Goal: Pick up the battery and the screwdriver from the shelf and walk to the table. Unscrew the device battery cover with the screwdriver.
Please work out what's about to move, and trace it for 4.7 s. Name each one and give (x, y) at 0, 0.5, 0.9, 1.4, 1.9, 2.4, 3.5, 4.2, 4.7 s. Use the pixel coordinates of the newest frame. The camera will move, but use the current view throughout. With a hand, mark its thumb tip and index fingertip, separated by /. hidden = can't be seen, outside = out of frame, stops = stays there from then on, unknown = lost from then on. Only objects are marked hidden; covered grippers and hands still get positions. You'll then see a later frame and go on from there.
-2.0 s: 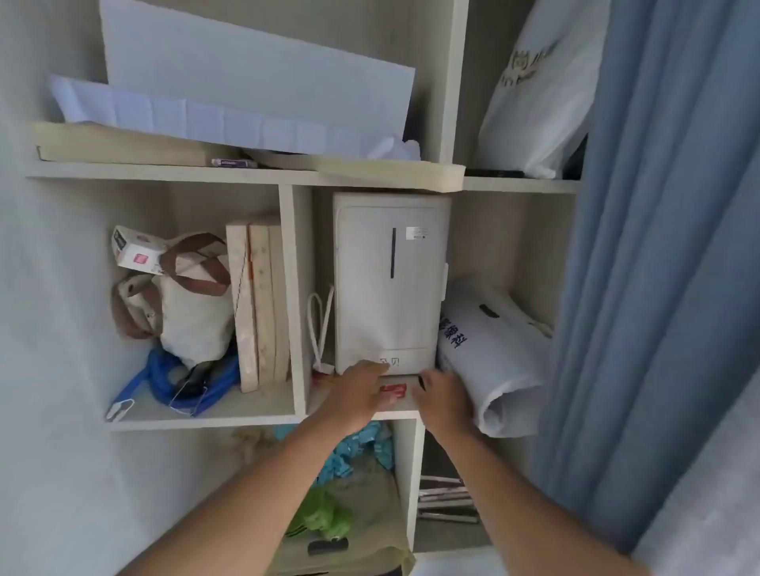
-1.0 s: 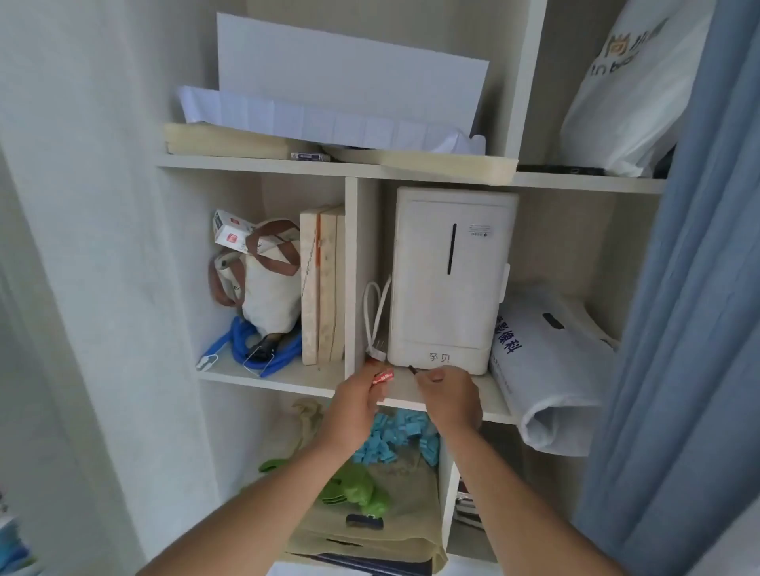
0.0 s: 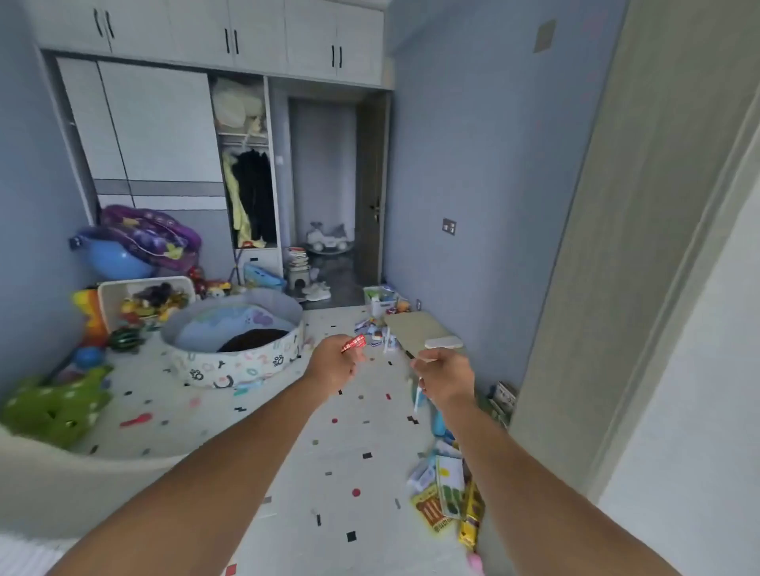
red AA battery: (353, 342) (363, 304) (363, 280) (374, 265) (391, 266) (415, 296) (421, 353) stops
red AA battery: (356, 344) (365, 305) (365, 281) (375, 266) (391, 267) (414, 296) (420, 354) stops
small black-handled screwdriver: (412, 357) (402, 309) (393, 282) (395, 266) (403, 268) (423, 292) (436, 336) (446, 338) (447, 337)
left hand: (352, 352)/(363, 355) (361, 308)/(370, 311) (363, 280)/(368, 284) (375, 266)/(377, 271) (390, 267)/(392, 269) (414, 294)/(413, 298) (417, 351)/(424, 349) (417, 348)/(424, 345) (429, 337)/(435, 332)
right hand: (416, 361)/(418, 357) (402, 311)/(404, 308) (395, 284)/(397, 281) (396, 266)/(398, 265) (403, 268)/(406, 268) (422, 292)/(425, 293) (435, 335)/(438, 336) (447, 337)/(447, 337) (447, 336)/(447, 336)

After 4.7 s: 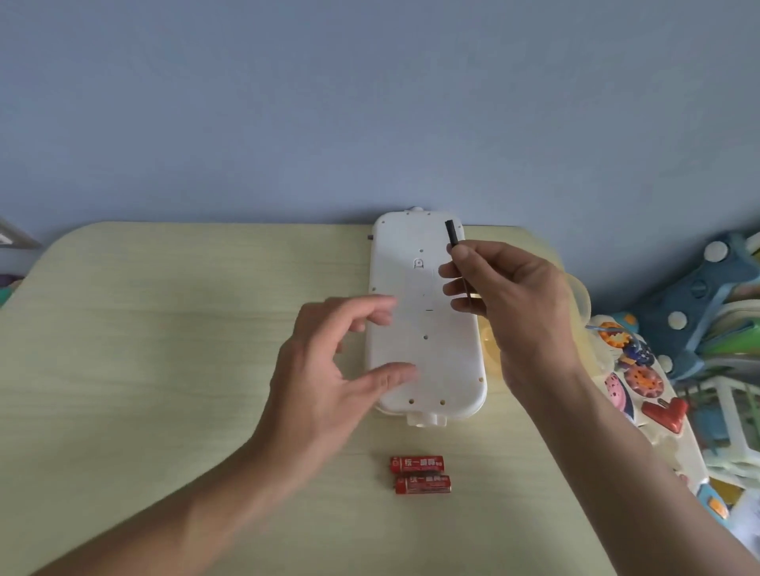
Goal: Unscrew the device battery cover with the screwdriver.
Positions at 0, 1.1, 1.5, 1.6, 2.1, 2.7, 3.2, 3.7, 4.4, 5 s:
small black-handled screwdriver: (460, 259) (424, 236) (422, 236) (423, 235) (422, 238) (424, 237) (432, 225) (446, 253) (448, 253) (505, 413)
white battery cover: (422, 291) (422, 291) (422, 291) (422, 291) (422, 291) (422, 291) (422, 291) (425, 288) (423, 286) (328, 336)
left hand: (420, 380)/(397, 306) (435, 201)/(436, 193) (445, 212)/(442, 201) (441, 210)/(450, 197) (436, 211)/(438, 204) (444, 207)/(444, 208) (435, 212)/(423, 215) (420, 277)/(419, 263) (430, 274)/(422, 253) (329, 316)/(336, 300)
right hand: (463, 251)/(452, 253) (436, 222)/(419, 225) (422, 229)/(416, 229) (423, 230)/(411, 230) (417, 231)/(409, 238) (417, 229)/(418, 239) (426, 222)/(416, 227) (439, 249)/(435, 258) (443, 247)/(436, 255) (487, 407)/(490, 366)

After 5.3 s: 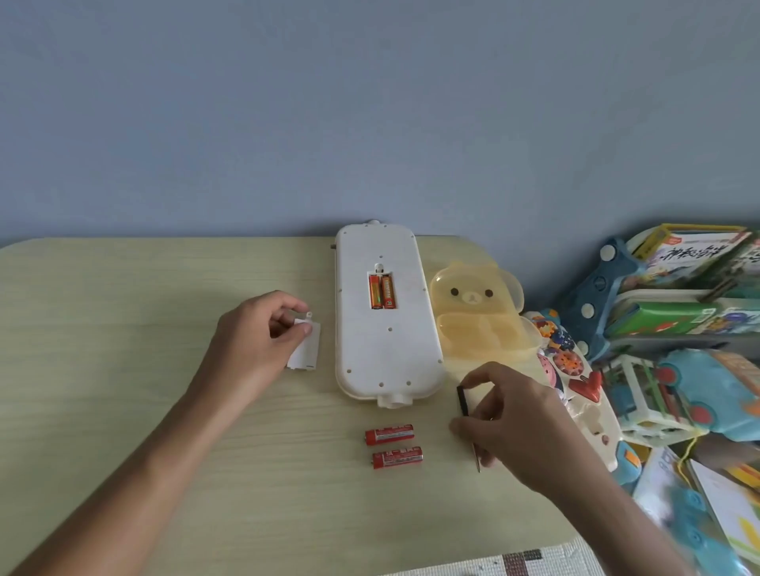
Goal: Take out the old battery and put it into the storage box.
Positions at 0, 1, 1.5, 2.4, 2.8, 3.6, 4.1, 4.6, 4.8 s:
orange and gold AA battery: (375, 291) (375, 291) (376, 292) (381, 287) (384, 275) (483, 341) (490, 331) (490, 331) (493, 314)
orange and gold AA battery: (388, 291) (388, 291) (388, 293) (395, 298) (402, 277) (499, 345) (507, 334) (507, 334) (511, 315)
translucent yellow bear-face storage box: (479, 316) (479, 316) (479, 316) (479, 316) (479, 316) (479, 316) (479, 316) (492, 307) (489, 309)
left hand: (306, 324)/(309, 312) (369, 275)/(376, 263) (363, 268)/(377, 271) (375, 277)/(376, 268) (384, 271)/(382, 253) (481, 333)/(476, 320) (492, 369)/(475, 251) (480, 347)/(477, 251) (475, 334)/(480, 289)
right hand: (456, 424)/(462, 393) (399, 286)/(391, 266) (387, 295)/(377, 277) (403, 302)/(378, 304) (404, 284)/(402, 276) (474, 344)/(485, 330) (496, 353)/(510, 277) (491, 362)/(534, 268) (497, 344)/(521, 286)

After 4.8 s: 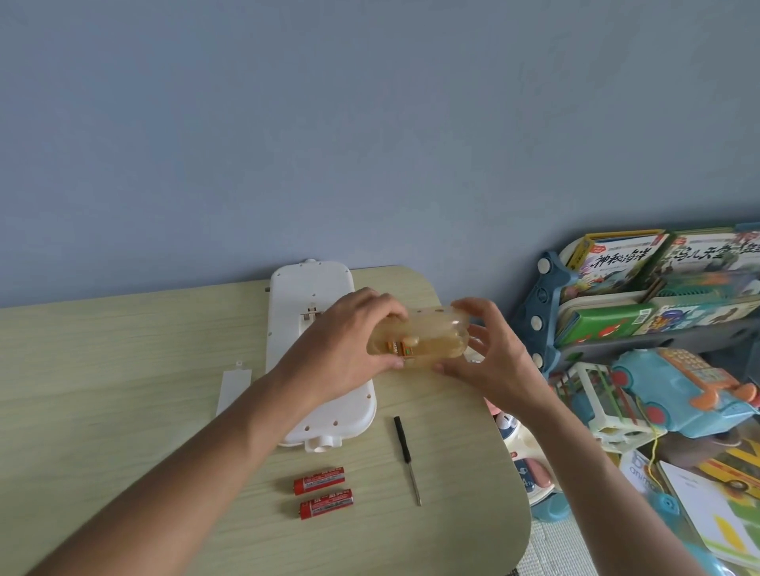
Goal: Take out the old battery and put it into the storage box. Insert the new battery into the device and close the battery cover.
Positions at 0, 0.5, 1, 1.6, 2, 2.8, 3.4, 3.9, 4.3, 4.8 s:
red AA battery: (319, 481) (319, 481) (319, 481) (312, 479) (296, 466) (301, 326) stops
red AA battery: (327, 504) (327, 504) (327, 504) (328, 504) (323, 447) (315, 312) (312, 318) (312, 331) (314, 327) (320, 329)
left hand: (404, 364)/(405, 319) (409, 353)/(402, 309) (380, 363)/(377, 320) (299, 502)/(310, 467) (290, 471)/(289, 461) (303, 310)/(300, 306) (302, 318)/(304, 314) (297, 328)/(304, 314) (295, 330)/(294, 301) (299, 330)/(303, 309)
right hand: (432, 370)/(450, 310) (434, 340)/(442, 311) (421, 360)/(426, 318) (307, 540)/(302, 514) (323, 461)/(317, 457) (318, 308)/(313, 304) (320, 323)/(309, 317) (312, 343)/(303, 336) (308, 340)/(315, 296) (313, 333)/(327, 288)

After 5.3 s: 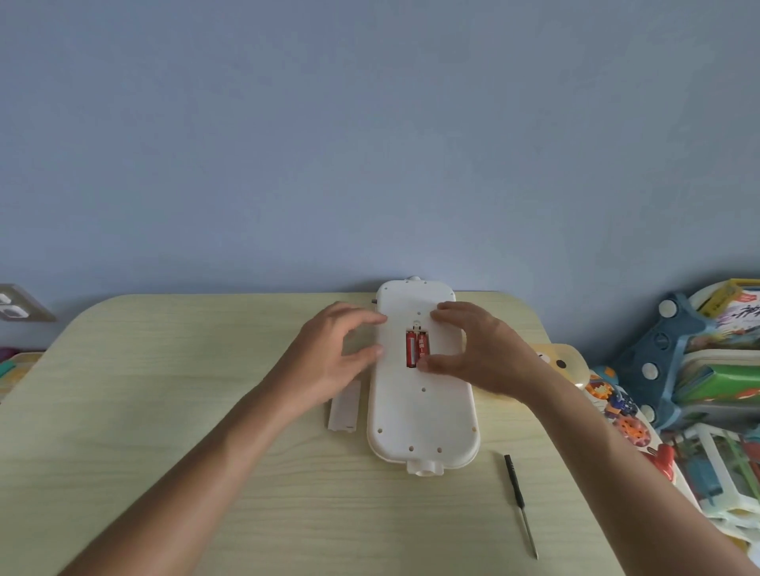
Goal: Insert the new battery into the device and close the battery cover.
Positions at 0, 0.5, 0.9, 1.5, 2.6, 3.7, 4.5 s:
small black-handled screwdriver: (520, 505) (520, 505) (520, 505) (520, 505) (520, 505) (534, 507) (434, 307)
white battery cover: (344, 406) (348, 403) (416, 326) (428, 345) (425, 351) (429, 361) (429, 361)
left hand: (382, 350)/(389, 319) (353, 418)/(350, 378) (411, 331)/(417, 293) (422, 349)/(432, 313) (422, 357)/(416, 331) (437, 393)/(405, 307) (448, 406)/(412, 312)
right hand: (417, 363)/(432, 304) (424, 411)/(432, 311) (425, 411)/(431, 312) (426, 412)/(426, 315) (426, 410)/(433, 311) (501, 466)/(518, 476) (444, 293)/(442, 298)

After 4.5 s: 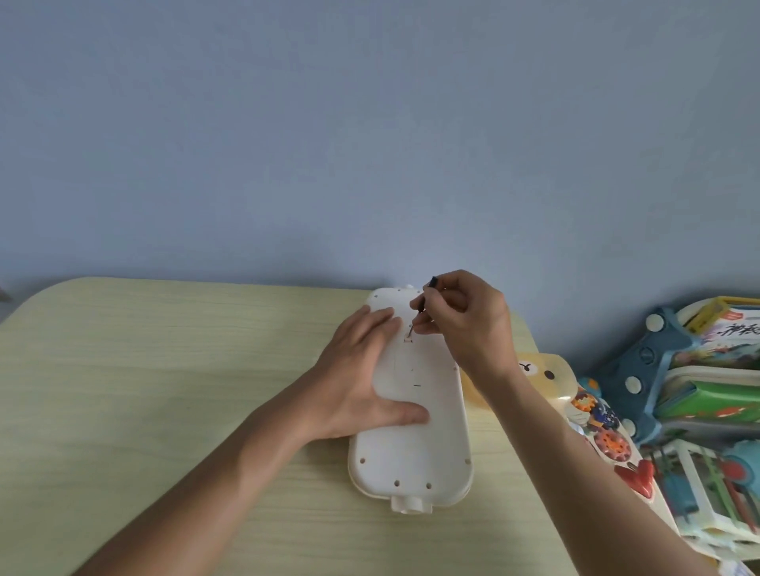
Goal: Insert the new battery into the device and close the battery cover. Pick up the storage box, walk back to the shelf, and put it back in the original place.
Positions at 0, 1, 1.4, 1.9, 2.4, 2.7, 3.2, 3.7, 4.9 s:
small black-handled screwdriver: (422, 306) (414, 310) (413, 311) (413, 313) (412, 315) (415, 310) (451, 299) (578, 377) outside
translucent yellow bear-face storage box: (528, 380) (528, 380) (528, 380) (528, 380) (528, 380) (528, 380) (528, 380) (538, 386) (743, 155)
left hand: (429, 413)/(397, 312) (424, 287)/(434, 283) (418, 292)/(433, 286) (432, 298)/(433, 283) (427, 293)/(439, 280) (435, 297)/(448, 277) (450, 301)/(443, 255) (513, 416)/(493, 319) (658, 218)/(630, 175)
right hand: (432, 293)/(430, 299) (413, 305)/(406, 302) (414, 308)/(406, 309) (401, 309)/(411, 316) (403, 308)/(400, 303) (413, 314)/(417, 315) (448, 292)/(436, 294) (569, 376)/(589, 346) (736, 233)/(736, 176)

